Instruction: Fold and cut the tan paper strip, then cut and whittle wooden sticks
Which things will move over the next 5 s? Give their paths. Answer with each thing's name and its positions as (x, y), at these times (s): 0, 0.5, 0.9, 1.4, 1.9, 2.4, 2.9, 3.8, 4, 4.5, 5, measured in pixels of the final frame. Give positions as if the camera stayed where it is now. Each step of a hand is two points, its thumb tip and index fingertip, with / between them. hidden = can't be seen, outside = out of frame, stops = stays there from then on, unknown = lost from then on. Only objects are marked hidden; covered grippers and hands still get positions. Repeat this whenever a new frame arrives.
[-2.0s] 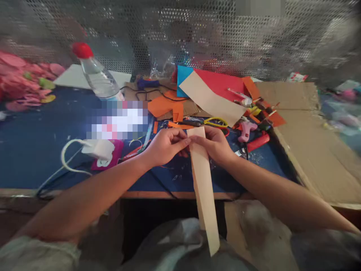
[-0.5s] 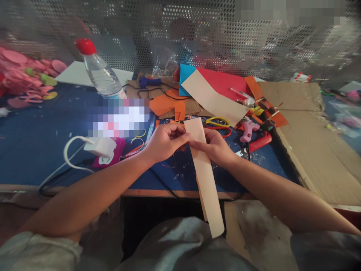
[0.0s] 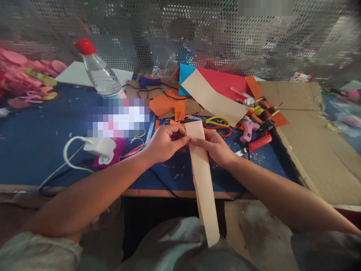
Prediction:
folded tan paper strip: (203, 182) (200, 192) (199, 192) (201, 192) (203, 187) (203, 184) (206, 186) (207, 191) (209, 191) (212, 191) (209, 192)
left hand: (197, 142)/(186, 141) (200, 149)/(187, 149) (196, 147)/(187, 148) (196, 145)/(185, 147) (195, 141)/(185, 143) (193, 139)/(184, 143) (191, 134)/(185, 143) (194, 139)/(181, 149) (197, 138)/(184, 148) (198, 140)/(185, 148) (194, 139)/(189, 144)
right hand: (188, 141)/(187, 138) (192, 133)/(197, 139) (190, 138)/(195, 139) (191, 132)/(194, 137) (188, 140)/(187, 132) (188, 143)/(186, 135) (187, 149)/(187, 133) (191, 135)/(195, 138) (196, 132)/(200, 137) (194, 133)/(198, 137) (191, 137)/(194, 139)

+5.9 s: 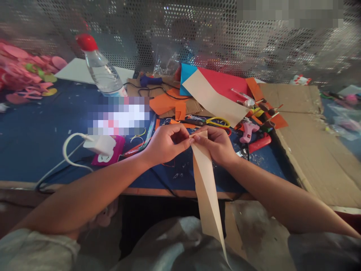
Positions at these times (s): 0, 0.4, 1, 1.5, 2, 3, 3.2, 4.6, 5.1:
folded tan paper strip: (207, 193) (208, 194) (212, 193) (212, 193) (205, 192) (243, 205) (273, 144) (237, 90) (237, 96)
left hand: (196, 142)/(187, 142) (193, 138)/(186, 143) (191, 136)/(183, 141) (190, 136)/(183, 140) (195, 137)/(184, 143) (193, 138)/(193, 134) (194, 132)/(189, 134) (197, 145)/(188, 149) (194, 145)/(184, 151)
right hand: (192, 136)/(192, 137) (192, 137)/(192, 138) (199, 128)/(198, 137) (194, 133)/(192, 139) (191, 137)/(188, 137) (195, 132)/(199, 132) (196, 132)/(194, 134) (193, 136)/(198, 137) (194, 135)/(197, 134)

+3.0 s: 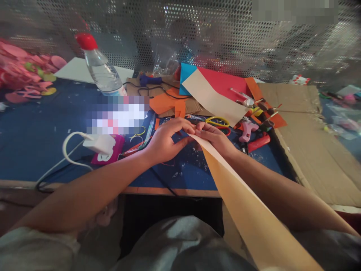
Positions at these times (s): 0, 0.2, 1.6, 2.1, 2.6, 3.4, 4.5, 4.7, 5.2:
folded tan paper strip: (243, 203) (272, 143) (236, 89) (236, 95) (245, 99) (240, 107) (249, 95) (249, 100) (254, 102)
left hand: (193, 137)/(193, 133) (194, 131)/(188, 133) (197, 144)/(188, 148) (194, 144)/(184, 150) (196, 148)/(189, 151) (198, 153)/(193, 153) (193, 151)/(190, 155) (195, 152)/(190, 155) (199, 146)/(195, 156)
right hand: (194, 131)/(198, 131) (196, 131)/(194, 133) (193, 135)/(198, 136) (194, 134)/(197, 134) (198, 135)/(199, 128) (200, 138)/(200, 131) (191, 138)/(192, 137) (191, 139)/(192, 135) (194, 136)/(192, 136)

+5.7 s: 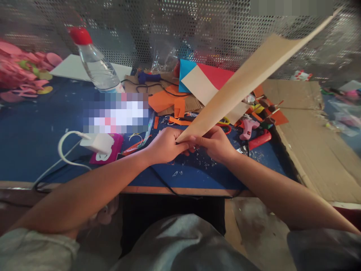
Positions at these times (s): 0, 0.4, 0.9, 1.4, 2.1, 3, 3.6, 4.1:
folded tan paper strip: (244, 83) (238, 78) (242, 67) (243, 73) (233, 75) (219, 94) (225, 103) (233, 109)
left hand: (199, 146)/(194, 147) (204, 141)/(195, 145) (202, 140)/(195, 143) (197, 141)/(194, 144) (198, 144)/(196, 144) (196, 137)/(196, 146) (196, 144)/(184, 154) (197, 146)/(184, 155)
right hand: (188, 140)/(190, 138) (189, 135)/(190, 136) (190, 135)/(190, 134) (192, 131)/(193, 135) (196, 126)/(197, 132) (194, 131)/(196, 132) (197, 131)/(197, 129) (199, 135)/(201, 129)

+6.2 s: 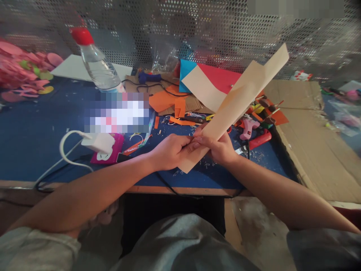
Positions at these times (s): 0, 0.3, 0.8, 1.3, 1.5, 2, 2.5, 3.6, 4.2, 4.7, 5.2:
folded tan paper strip: (232, 108) (232, 109) (210, 82) (224, 77) (222, 84) (219, 94) (225, 98) (222, 110) (226, 113) (226, 115) (219, 114)
left hand: (202, 144)/(191, 155) (200, 142)/(191, 153) (192, 129)/(181, 141) (193, 131)/(185, 142) (194, 132)/(187, 144) (196, 134)/(192, 145) (201, 137)/(197, 149) (202, 140)/(185, 152) (199, 143)/(182, 153) (199, 144)/(182, 154) (199, 140)/(185, 153)
right hand: (195, 138)/(197, 135) (195, 137)/(195, 132) (183, 152)/(188, 150) (191, 141)/(194, 154) (193, 137)/(194, 152) (198, 133)/(198, 150) (207, 130)/(208, 151) (219, 117)/(218, 139) (203, 125)/(202, 125) (202, 127)/(203, 126) (200, 128)/(199, 129)

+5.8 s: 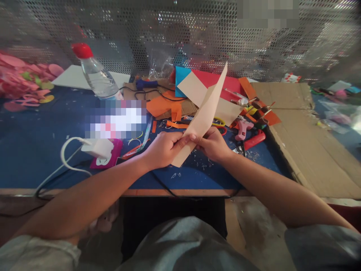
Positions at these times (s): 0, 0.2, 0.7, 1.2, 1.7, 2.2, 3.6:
folded tan paper strip: (202, 120) (212, 111) (211, 113) (213, 114) (217, 126) (212, 126) (220, 117)
left hand: (192, 138)/(183, 150) (191, 137)/(183, 149) (191, 139)/(177, 150) (189, 140)/(175, 151) (193, 145)/(176, 155) (192, 144)/(176, 157) (189, 146)/(180, 140)
right hand: (188, 137)/(190, 140) (191, 131)/(192, 141) (203, 116)/(200, 124) (205, 115)/(204, 113) (225, 118)/(229, 117) (216, 120)/(206, 111) (207, 120)/(195, 112)

